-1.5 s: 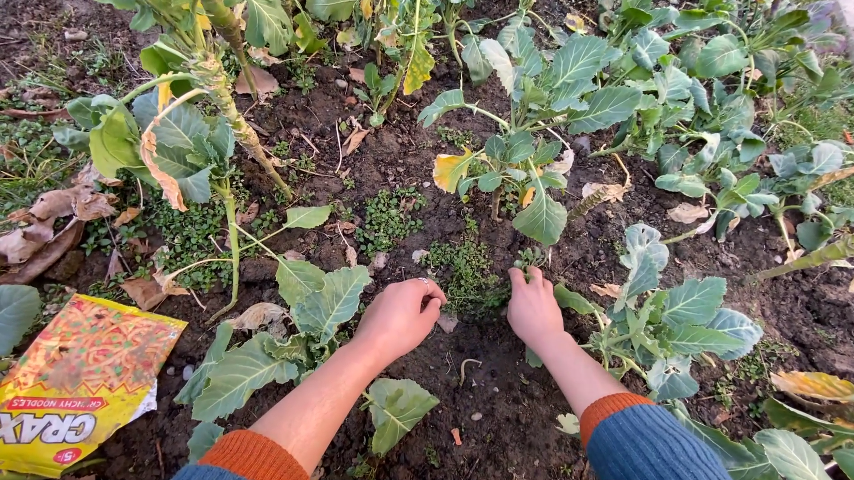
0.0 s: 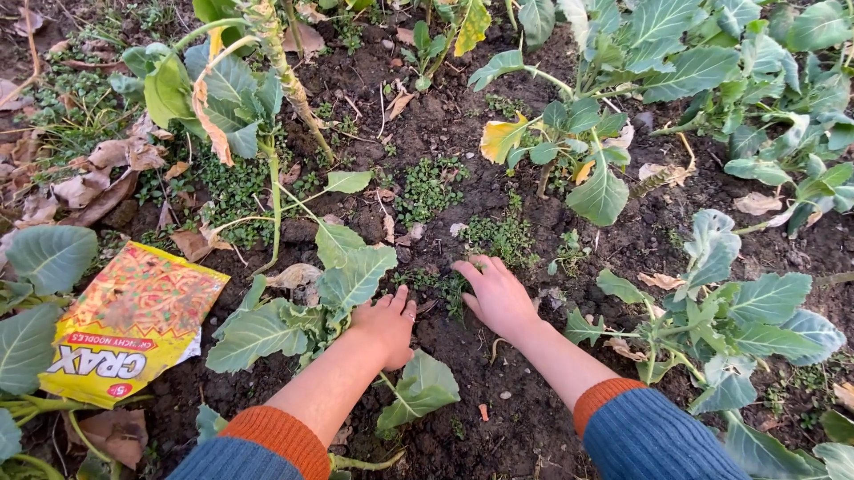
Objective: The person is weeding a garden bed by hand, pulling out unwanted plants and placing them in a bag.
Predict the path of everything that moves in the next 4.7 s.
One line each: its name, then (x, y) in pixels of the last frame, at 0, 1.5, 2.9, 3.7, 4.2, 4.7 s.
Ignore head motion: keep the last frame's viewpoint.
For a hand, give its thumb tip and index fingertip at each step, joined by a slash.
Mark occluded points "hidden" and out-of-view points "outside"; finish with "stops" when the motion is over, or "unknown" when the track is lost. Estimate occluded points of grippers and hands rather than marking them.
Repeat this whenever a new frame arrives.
large bunch of green weeds: (491, 248) (534, 259) (503, 278) (485, 244) (496, 261) (503, 264)
right hand: (468, 297)/(458, 266) (550, 284)/(562, 260) (502, 311)/(506, 277) (494, 253)/(491, 232) (514, 259)/(501, 238) (514, 260)/(498, 244)

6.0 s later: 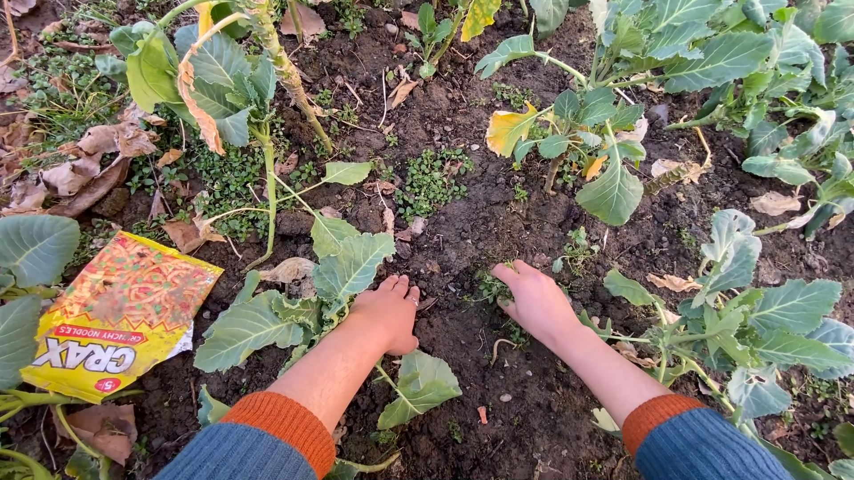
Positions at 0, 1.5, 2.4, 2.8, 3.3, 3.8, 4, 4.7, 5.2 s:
large bunch of green weeds: (496, 291) (516, 280) (533, 260) (500, 274) (494, 272) (488, 303) (458, 347) (394, 380) (425, 382)
left hand: (419, 342)/(416, 291) (445, 330)/(441, 311) (401, 337)/(410, 314) (401, 330)/(407, 315) (403, 329)/(406, 318) (434, 381)/(422, 354) (396, 405)/(406, 376) (285, 403)/(298, 382) (290, 397)/(304, 379)
right hand: (507, 303)/(496, 275) (514, 296)/(524, 272) (524, 280)/(539, 258) (482, 291)/(510, 273) (496, 286)/(514, 266) (486, 318)/(497, 299) (468, 373)/(460, 340) (401, 401)/(389, 403) (443, 395)/(422, 372)

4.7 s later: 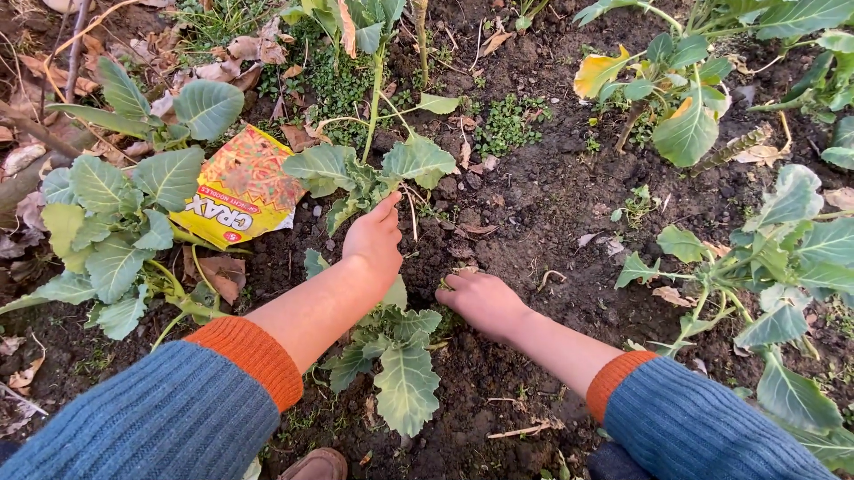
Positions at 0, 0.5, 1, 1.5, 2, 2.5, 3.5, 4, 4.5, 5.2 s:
large bunch of green weeds: (451, 281) (479, 285) (499, 312) (483, 325) (441, 324) (451, 330) (518, 221) (489, 174) (204, 184) hidden
left hand: (372, 263)/(380, 255) (374, 263)/(383, 257) (382, 263)/(388, 257) (385, 259)/(383, 256) (388, 262)/(383, 260) (390, 261)/(384, 257) (528, 259)/(513, 181) (488, 207)/(492, 164) (166, 208)/(192, 144) outside
right hand: (455, 299)/(444, 300) (493, 297)/(477, 277) (497, 335)/(496, 307) (479, 344)/(467, 322) (464, 336)/(444, 315) (474, 332)/(445, 318) (536, 196)/(501, 207) (561, 175)/(506, 187) (448, 133)/(441, 122) (408, 132)/(419, 134)

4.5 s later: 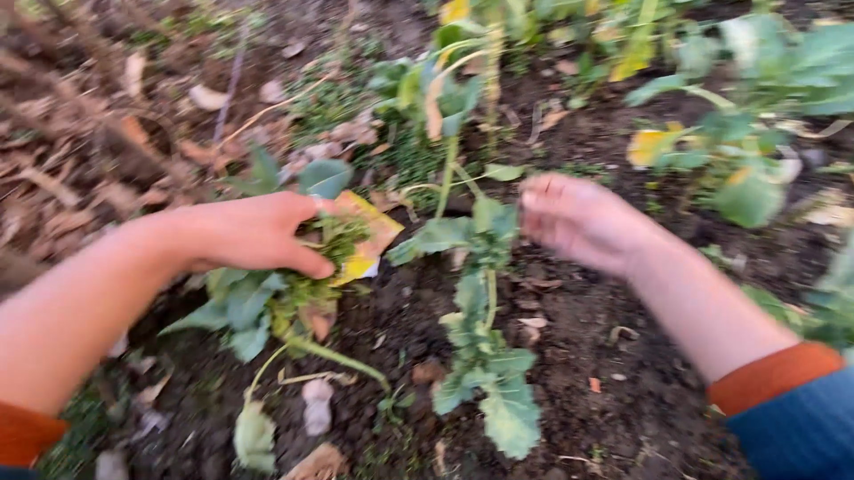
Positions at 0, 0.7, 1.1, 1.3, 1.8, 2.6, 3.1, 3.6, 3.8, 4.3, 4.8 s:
left hand: (317, 255)/(331, 208) outside/(24, 439) (302, 335)/(282, 346) (350, 337)/(341, 348) (370, 365)/(366, 363) (418, 251)/(404, 252) (518, 282)/(511, 262) (455, 281)/(470, 254) (447, 276)/(464, 254) (455, 280)/(465, 259) (453, 284)/(462, 261)
right hand: (525, 199)/(518, 191) (482, 196)/(491, 197) (550, 177)/(562, 194) (570, 205)/(591, 234) (548, 294)/(550, 281) (600, 317)/(602, 298) (572, 277)/(592, 296) (498, 276)/(496, 260) (484, 274)/(486, 259) (529, 260)/(526, 252) (486, 272)/(489, 264)

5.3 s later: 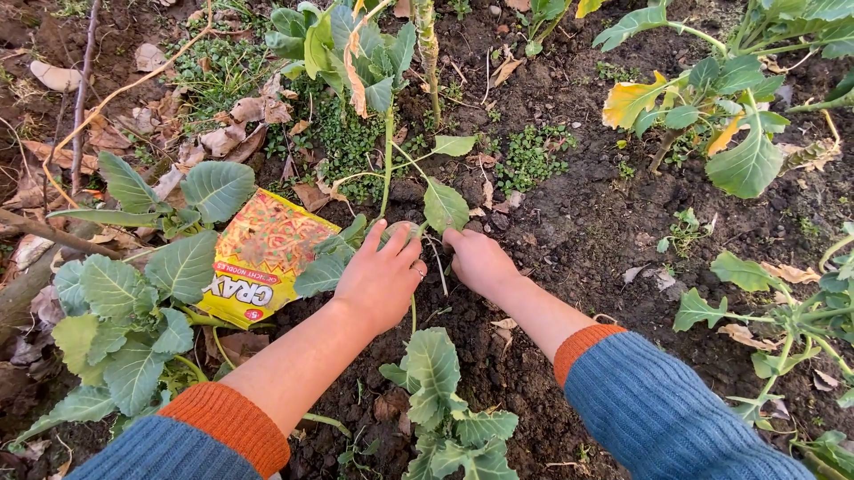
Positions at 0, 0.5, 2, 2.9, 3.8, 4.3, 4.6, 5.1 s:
small tuft of weed sprigs: hidden hidden (499, 246) (491, 255) (508, 238) (523, 225) (514, 206) (383, 233)
left hand: (412, 296)/(416, 267) (401, 306)/(410, 274) (406, 310)/(412, 276) (405, 309)/(412, 275) (421, 293)/(418, 268) (526, 210)/(523, 189) (517, 214)/(511, 194) (364, 257)/(376, 225)
right hand: (458, 257)/(450, 249) (451, 261)/(454, 252) (498, 255)/(493, 248) (495, 262)/(493, 258) (597, 266)/(594, 267) (510, 239)/(511, 216) (518, 222)/(515, 188) (430, 244)/(438, 206)

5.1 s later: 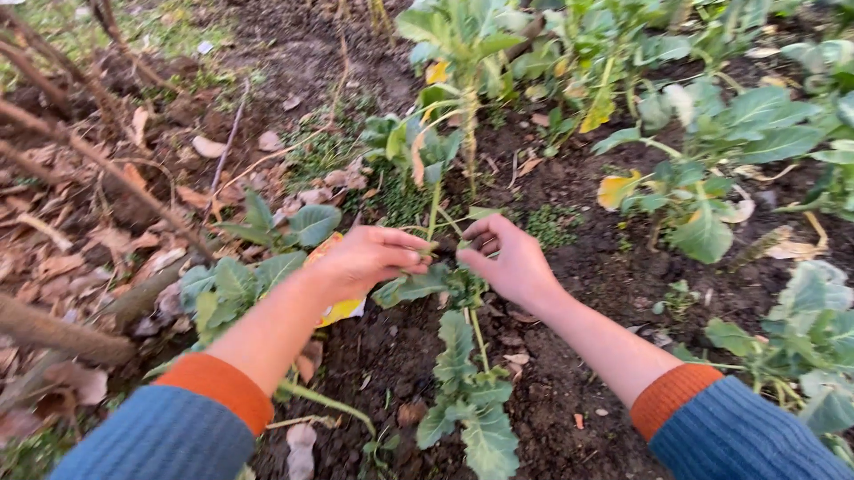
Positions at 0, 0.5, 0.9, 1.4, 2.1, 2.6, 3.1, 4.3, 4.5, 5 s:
clump of small-leaved weeds: (552, 224) (552, 224) (552, 224) (552, 224) (552, 224) (552, 224) (552, 224) (536, 228) (538, 235) (540, 237)
left hand: (416, 262)/(426, 246) outside (281, 351)/(273, 352) (490, 255)/(495, 255) (553, 194)/(561, 201) (539, 212)/(537, 221) (509, 200)/(499, 206) (497, 215)/(495, 229) stops
right hand: (460, 258)/(468, 236) (489, 231)/(493, 225) (526, 245)/(525, 239) (609, 280)/(609, 286) (710, 241)/(709, 245) (658, 298)/(665, 287) (565, 239)/(558, 228) (550, 242)/(543, 231) (553, 248)/(547, 234) (556, 241)/(547, 237)

